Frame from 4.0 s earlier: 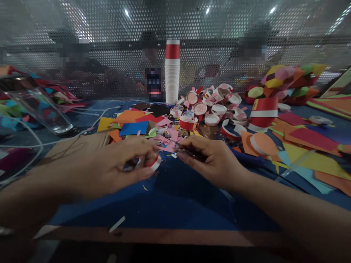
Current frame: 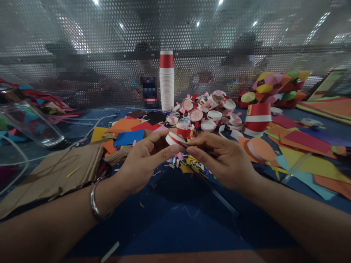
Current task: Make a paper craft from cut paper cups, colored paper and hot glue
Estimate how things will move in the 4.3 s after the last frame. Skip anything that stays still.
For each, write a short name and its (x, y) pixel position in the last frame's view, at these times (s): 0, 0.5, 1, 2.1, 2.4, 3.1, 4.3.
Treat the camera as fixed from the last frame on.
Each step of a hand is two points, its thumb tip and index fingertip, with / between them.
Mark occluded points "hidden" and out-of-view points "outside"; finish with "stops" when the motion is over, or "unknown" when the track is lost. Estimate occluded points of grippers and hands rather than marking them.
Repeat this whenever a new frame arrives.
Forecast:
left hand: (182, 147)/(183, 137) (182, 148)/(181, 134) (183, 149)/(182, 135) (185, 151)/(178, 137) (184, 152)/(176, 137) stops

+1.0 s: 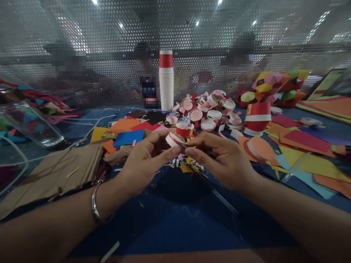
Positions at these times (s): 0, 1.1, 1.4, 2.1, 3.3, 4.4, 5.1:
left hand: (183, 149)/(182, 135) (184, 151)/(177, 137) (183, 152)/(176, 137) (185, 152)/(177, 136) (184, 152)/(174, 136) (186, 155)/(174, 138) (184, 155)/(174, 139)

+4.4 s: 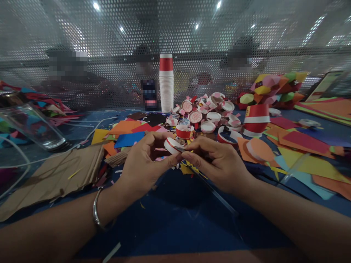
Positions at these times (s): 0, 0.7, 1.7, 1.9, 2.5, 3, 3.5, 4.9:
white paper cup base with red edge: (174, 146) (173, 148) (176, 149) (178, 148) (179, 146) (181, 143) (186, 144) (171, 142)
small metal scissors: (184, 147) (182, 146) (187, 140) (192, 138) (194, 135) (196, 133) (200, 133) (188, 144)
left hand: (187, 156)/(175, 140) (184, 156)/(175, 141) (183, 164)/(178, 137) (184, 163)/(179, 134) (175, 151)/(165, 150) (171, 141)/(167, 136) (169, 144)/(168, 140) (173, 156)/(165, 151)
right hand: (182, 156)/(184, 158) (182, 153)/(184, 159) (180, 143)/(183, 148) (182, 141)/(186, 147) (185, 143)/(187, 146) (188, 141)/(191, 145) (189, 140)/(196, 145) (185, 147)/(191, 162)

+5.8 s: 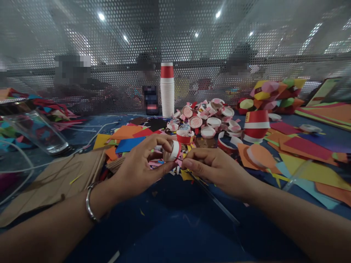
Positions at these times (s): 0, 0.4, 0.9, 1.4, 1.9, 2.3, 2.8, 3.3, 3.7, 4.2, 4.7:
white paper cup base with red edge: (172, 151) (173, 153) (173, 152) (173, 152) (173, 152) (173, 152) (163, 154) (171, 171) (172, 173) (171, 158) (172, 161)
left hand: (176, 165)/(170, 155) (176, 167)/(172, 153) (175, 167)/(173, 155) (174, 168)/(174, 154) (177, 167)/(175, 152) (175, 167)/(175, 152) (167, 151)/(168, 154) (179, 168)/(180, 171) (185, 172)/(182, 175) (179, 158)/(177, 157) (181, 165)/(181, 163)
right hand: (179, 162)/(189, 173) (183, 157)/(188, 171) (183, 157)/(193, 171) (184, 154)/(196, 170) (184, 155)/(196, 170) (184, 156)/(194, 170) (182, 159)/(192, 169) (177, 170)/(182, 170) (183, 169)/(189, 172) (185, 154)/(187, 162) (183, 164)/(184, 157)

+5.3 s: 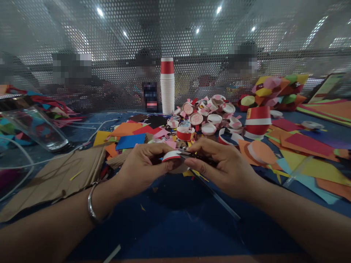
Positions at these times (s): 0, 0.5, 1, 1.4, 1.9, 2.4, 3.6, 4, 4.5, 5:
left hand: (180, 162)/(180, 161) (182, 163)/(180, 162) (181, 163)/(179, 164) (182, 162)/(177, 167) (179, 157)/(178, 156) (180, 162)/(180, 160) (181, 152)/(179, 153) (182, 154)/(182, 154) (181, 155)/(182, 157) (182, 154)/(178, 157)
right hand: (185, 162)/(189, 162) (184, 160)/(187, 161) (182, 160)/(186, 159) (182, 160)/(186, 161) (183, 156)/(183, 154) (183, 161)/(185, 160) (184, 154)/(180, 152) (184, 157)/(183, 157) (184, 157)/(183, 158) (184, 156)/(185, 160)

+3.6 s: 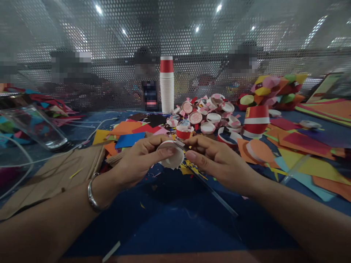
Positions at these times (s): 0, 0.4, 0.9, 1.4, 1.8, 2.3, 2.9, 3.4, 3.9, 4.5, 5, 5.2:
left hand: (180, 150)/(178, 151) (180, 153)/(180, 152) (180, 154)/(181, 155) (181, 153)/(177, 155) (181, 150)/(176, 153) (179, 151)/(175, 150) (177, 147)/(175, 144) (179, 150)/(175, 146) (182, 153)/(176, 153) (185, 155)/(179, 151) (183, 155)/(178, 153) (182, 156)/(176, 153)
right hand: (183, 152)/(179, 151) (183, 155)/(182, 155) (182, 155)/(182, 156) (182, 154)/(183, 158) (190, 140)/(190, 150) (185, 143)/(184, 150) (182, 150)/(183, 152) (182, 153)/(182, 156) (183, 154)/(185, 158) stops

